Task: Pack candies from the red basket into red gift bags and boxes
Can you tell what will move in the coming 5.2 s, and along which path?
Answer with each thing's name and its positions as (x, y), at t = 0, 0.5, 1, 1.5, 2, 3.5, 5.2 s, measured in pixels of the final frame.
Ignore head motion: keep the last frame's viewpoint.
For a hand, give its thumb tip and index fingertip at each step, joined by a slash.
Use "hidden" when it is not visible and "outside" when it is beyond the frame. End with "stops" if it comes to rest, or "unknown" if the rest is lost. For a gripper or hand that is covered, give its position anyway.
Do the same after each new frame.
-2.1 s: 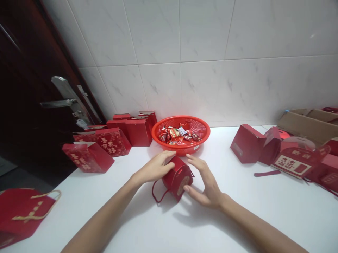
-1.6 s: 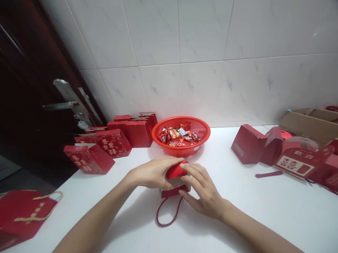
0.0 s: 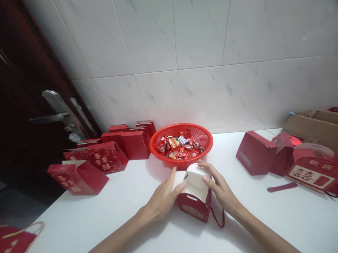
red gift box with rope handles: (195, 195) (198, 187) stops
left hand: (182, 182)/(173, 164) (172, 150)/(172, 156) (175, 149)/(181, 140) (180, 142)/(178, 138) (177, 153)/(177, 147) (182, 167)/(195, 158) unknown
right hand: (202, 175)/(196, 166) (216, 168)/(204, 160) (222, 160)/(214, 157) (218, 159)/(214, 160) (213, 160)/(209, 162) (210, 162)/(206, 165) (208, 163)/(206, 166)

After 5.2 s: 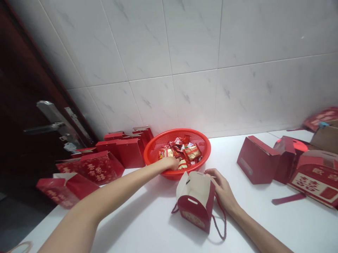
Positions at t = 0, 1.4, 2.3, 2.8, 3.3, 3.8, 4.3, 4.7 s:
right hand: (207, 173)/(205, 176) (206, 174)/(204, 177) (206, 175)/(204, 178) (205, 175)/(203, 180) (205, 175)/(204, 180) (204, 174)/(204, 180) (201, 140)/(201, 143) (194, 164)/(187, 158)

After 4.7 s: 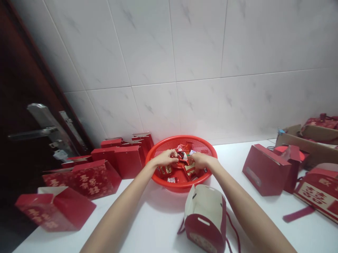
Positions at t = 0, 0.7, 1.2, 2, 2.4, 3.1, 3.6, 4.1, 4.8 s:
handful of red wrapped candies: (182, 157) (184, 150) (189, 149) (204, 142) stops
left hand: (178, 161)/(175, 158) (186, 156)/(186, 156) (187, 147)/(186, 151) (182, 161)/(189, 156) (172, 148)/(170, 149) (180, 163)/(179, 162) (177, 149)/(181, 149) (182, 156)/(184, 152) (178, 142)/(179, 144)
right hand: (199, 174)/(191, 167) (186, 144)/(187, 154) (190, 142)/(191, 147) (202, 134)/(205, 136) stops

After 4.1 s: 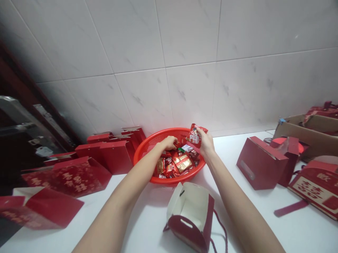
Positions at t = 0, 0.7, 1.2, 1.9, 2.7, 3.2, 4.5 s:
handful of red wrapped candies: (196, 136) (196, 136) (195, 136) (188, 138) (189, 136) (190, 137) (193, 135)
left hand: (174, 150)/(178, 146) (170, 136)/(172, 138) (171, 152)/(170, 148) (184, 132)/(186, 128) (185, 133)/(183, 125) (170, 143)/(169, 142) (165, 157)/(170, 152)
right hand: (194, 126)/(196, 129) (194, 127)/(196, 129) (194, 127)/(195, 129) (190, 128)/(189, 131) (182, 134)/(183, 131) (183, 133)/(187, 132) (187, 132)/(190, 131)

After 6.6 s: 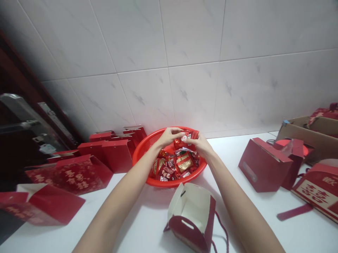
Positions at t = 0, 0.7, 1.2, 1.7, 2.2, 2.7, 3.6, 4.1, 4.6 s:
red gift box with rope handles: (191, 219) (191, 219) (191, 219) (191, 219) (191, 219) (191, 219) (191, 219) (191, 227) (192, 228)
handful of red wrapped candies: (191, 138) (197, 134) (198, 133) (198, 132) (196, 133) (192, 131) (198, 173) (184, 188) (191, 214)
small orange-red wrapped candy: hidden hidden hidden (183, 147) (183, 147) (168, 127) (191, 207) hidden hidden
left hand: (187, 134)/(185, 135) (185, 144)/(188, 144) (174, 149)/(180, 143) (182, 158)/(185, 155) (178, 164)/(183, 157) (178, 128)/(171, 132) (193, 204)/(194, 205) (178, 244)/(171, 221) unknown
right hand: (182, 140)/(184, 134) (189, 133)/(195, 130) (189, 132)/(196, 130) (189, 132)/(195, 130) (186, 133)/(192, 129) (184, 131)/(187, 128) (189, 183)/(186, 160) (178, 205)/(177, 184) (198, 236)/(198, 217)

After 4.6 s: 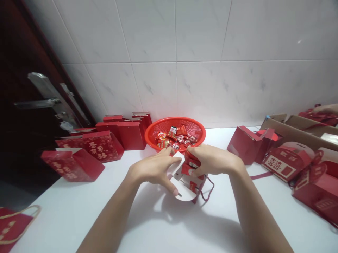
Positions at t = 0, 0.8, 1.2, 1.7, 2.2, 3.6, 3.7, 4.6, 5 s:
red gift box with rope handles: (190, 180) (190, 181) (186, 182) (185, 177) (181, 175) (181, 178) stops
handful of red wrapped candies: (192, 162) (193, 161) (187, 167) (194, 161) (181, 169) (181, 171) (181, 171) hidden hidden
right hand: (196, 176)/(197, 165) (199, 168)/(200, 165) (193, 171)/(191, 170) (201, 162)/(199, 162) (192, 165)/(180, 163) (190, 164)/(195, 167) (192, 164)/(192, 162) (190, 172)/(189, 158) (193, 173)/(189, 166)

